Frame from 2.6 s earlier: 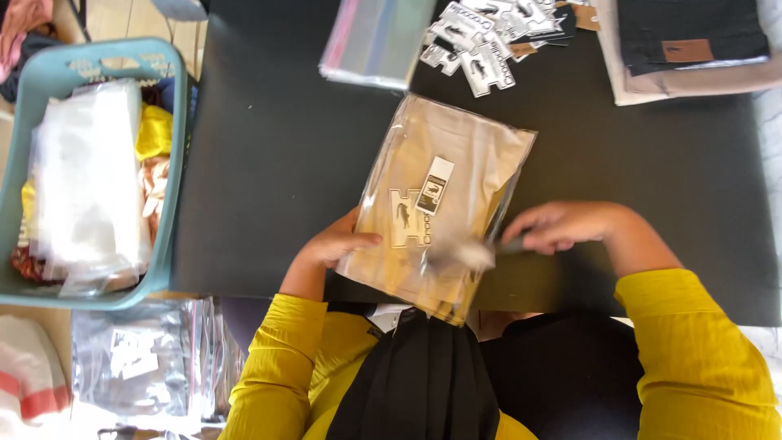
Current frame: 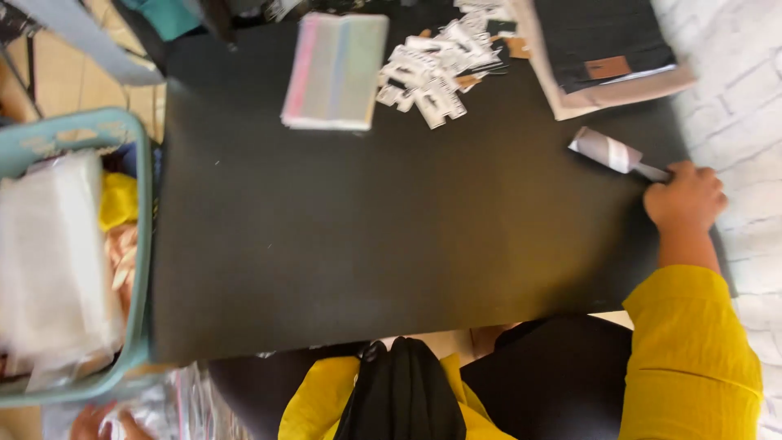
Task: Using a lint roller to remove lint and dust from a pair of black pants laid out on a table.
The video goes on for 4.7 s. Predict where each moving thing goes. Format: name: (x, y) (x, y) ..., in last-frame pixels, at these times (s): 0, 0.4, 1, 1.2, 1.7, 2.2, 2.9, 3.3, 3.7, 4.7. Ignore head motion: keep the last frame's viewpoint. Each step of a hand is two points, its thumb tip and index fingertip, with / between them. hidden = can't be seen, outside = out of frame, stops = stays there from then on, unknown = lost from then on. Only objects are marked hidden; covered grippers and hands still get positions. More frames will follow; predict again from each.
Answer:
lint roller with gray handle: (626, 160) (639, 211) (639, 211) (639, 211) (639, 211) (639, 211) (639, 211) (639, 211) (635, 224) (365, 283)
black pants: (601, 39) (601, 39) (623, 48) (633, 38) (420, 231) (419, 244) (352, 242) (342, 246) (338, 248) (334, 245)
right hand: (664, 188)/(675, 168) (607, 152)/(651, 113) (601, 96)/(613, 100) (644, 85)/(652, 87) (518, 268)/(490, 247) (493, 277)/(489, 263) (479, 295)/(477, 260) (484, 272)/(482, 247) (638, 241)/(650, 225) (380, 282)/(372, 270)

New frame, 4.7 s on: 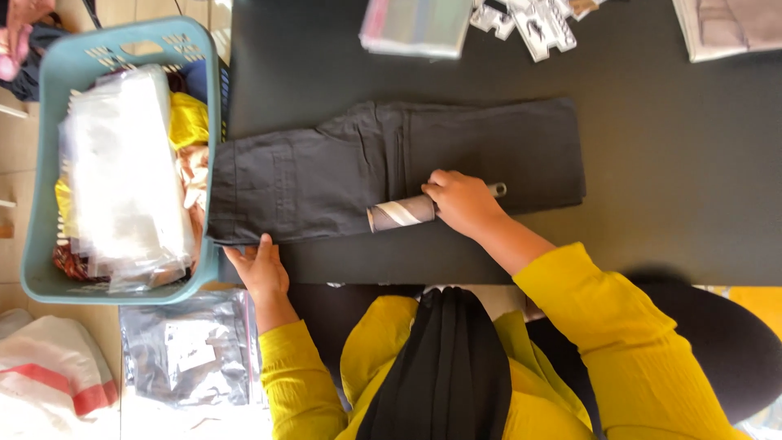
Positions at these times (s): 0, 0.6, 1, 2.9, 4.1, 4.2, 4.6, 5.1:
lint roller with gray handle: (423, 208) (656, 236) outside outside (703, 150) (702, 151) (730, 148) (751, 64)
black pants: (393, 165) (401, 181) (478, 172) (450, 210) (444, 159) (443, 160) (434, 198) (433, 188)
left hand: (266, 238)/(223, 236) (262, 241)/(224, 241) (259, 242)/(216, 248) (231, 249)/(234, 257) (360, 269)/(359, 253) (355, 263)/(358, 255) (344, 273)/(348, 280) (382, 209)/(374, 190)

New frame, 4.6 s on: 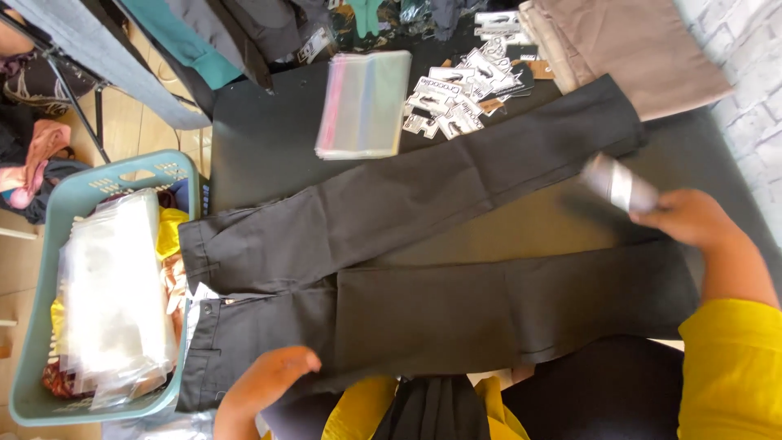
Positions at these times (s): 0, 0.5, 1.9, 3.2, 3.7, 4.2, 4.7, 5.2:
lint roller with gray handle: (638, 196) (632, 127) (487, 200) (398, 225) (405, 209) (375, 214) (353, 227) (343, 228)
black pants: (397, 269) (396, 259) (418, 278) stops
left hand: (310, 356)/(316, 362) (348, 286)/(338, 270) (301, 240)/(279, 223) (299, 241)/(278, 224) (295, 239)/(277, 223) (290, 239)/(278, 222) stops
right hand: (631, 214)/(657, 226) (608, 140)/(612, 149) (483, 243)/(486, 233) (417, 266)/(406, 254) (415, 249)/(407, 231) (388, 251)/(384, 237) (371, 260)/(364, 247) (365, 259)/(357, 245)

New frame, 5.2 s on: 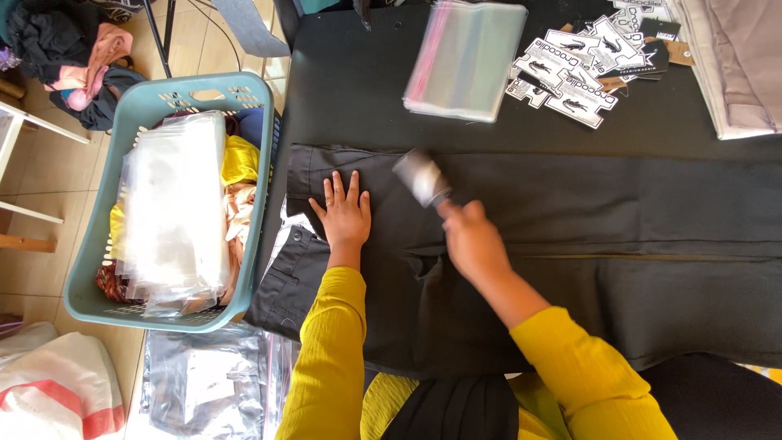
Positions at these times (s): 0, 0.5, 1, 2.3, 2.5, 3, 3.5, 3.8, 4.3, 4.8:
lint roller with gray handle: (431, 191) (472, 196) (728, 190) (574, 219) (703, 190) (541, 230) (462, 250) (544, 171) (449, 168) (426, 165)
left hand: (366, 191)/(355, 172) (408, 199)/(405, 173) (430, 180)/(403, 154) (367, 180)/(334, 168) (366, 181)/(333, 169) (363, 183)/(332, 171) (363, 186)/(333, 172) (357, 189)/(338, 174) (347, 184)/(342, 173) (351, 181)/(344, 172)
right hand: (449, 228)/(441, 212) (496, 237)/(485, 218) (686, 236)/(707, 220) (605, 260)/(605, 246) (686, 243)/(701, 231) (569, 266)/(570, 260) (502, 274)/(498, 264) (535, 210)/(540, 199) (456, 205)/(456, 191) (435, 198)/(435, 185)

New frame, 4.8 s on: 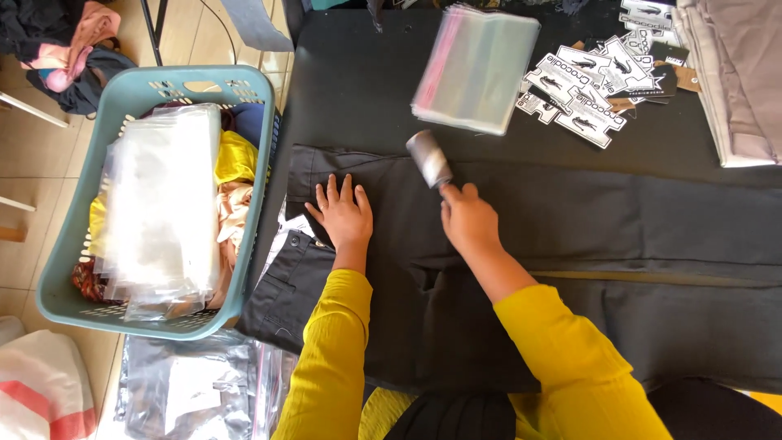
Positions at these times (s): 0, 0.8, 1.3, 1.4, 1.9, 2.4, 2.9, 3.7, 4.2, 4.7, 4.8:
lint roller with gray handle: (436, 172) (398, 203) (408, 228) (430, 222) (714, 215) (555, 246) (544, 258) (633, 253) (563, 278) (510, 287) (557, 265)
left hand: (357, 185)/(349, 174) (354, 185)/(349, 174) (358, 186)/(349, 174) (359, 186)/(349, 174) (365, 189)/(350, 174) (429, 183)/(431, 160) (407, 174)/(402, 161) (416, 241)/(403, 209) (415, 241)/(403, 212) (414, 245)/(398, 215) (401, 253)/(381, 221)
right hand: (445, 207)/(444, 193) (416, 234)/(414, 222) (433, 254)/(431, 244) (453, 250)/(453, 239) (707, 257)/(719, 247) (585, 278)/(584, 272) (574, 297)/(578, 286) (636, 296)/(646, 295) (587, 317)/(594, 312) (541, 326)/(544, 307) (563, 308)/(569, 300)

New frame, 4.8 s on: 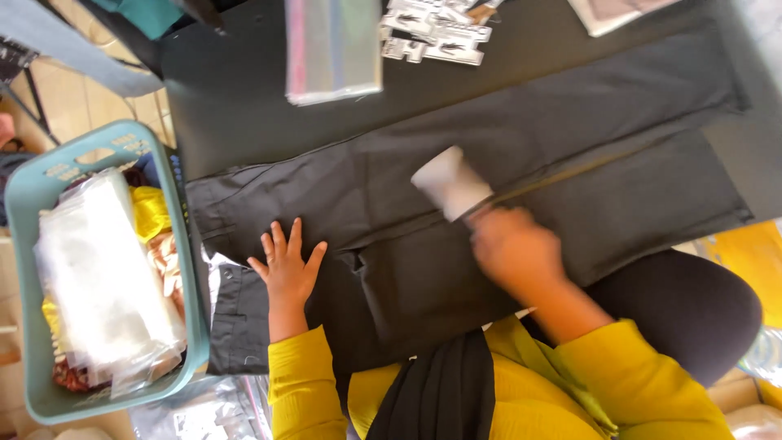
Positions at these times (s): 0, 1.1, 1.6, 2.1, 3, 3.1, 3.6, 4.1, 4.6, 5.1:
lint roller with gray handle: (464, 198) (523, 122) (573, 96) (506, 133) (290, 234) (300, 181) (278, 160) (282, 160) (286, 169) (285, 171)
right hand: (481, 236)/(487, 226) (542, 164)/(546, 154) (570, 140)/(580, 130) (519, 172)/(521, 161) (323, 239)/(321, 231) (326, 203)/(327, 195) (301, 188)/(299, 177) (304, 189)/(302, 180) (304, 200)/(301, 189) (306, 200)/(305, 191)

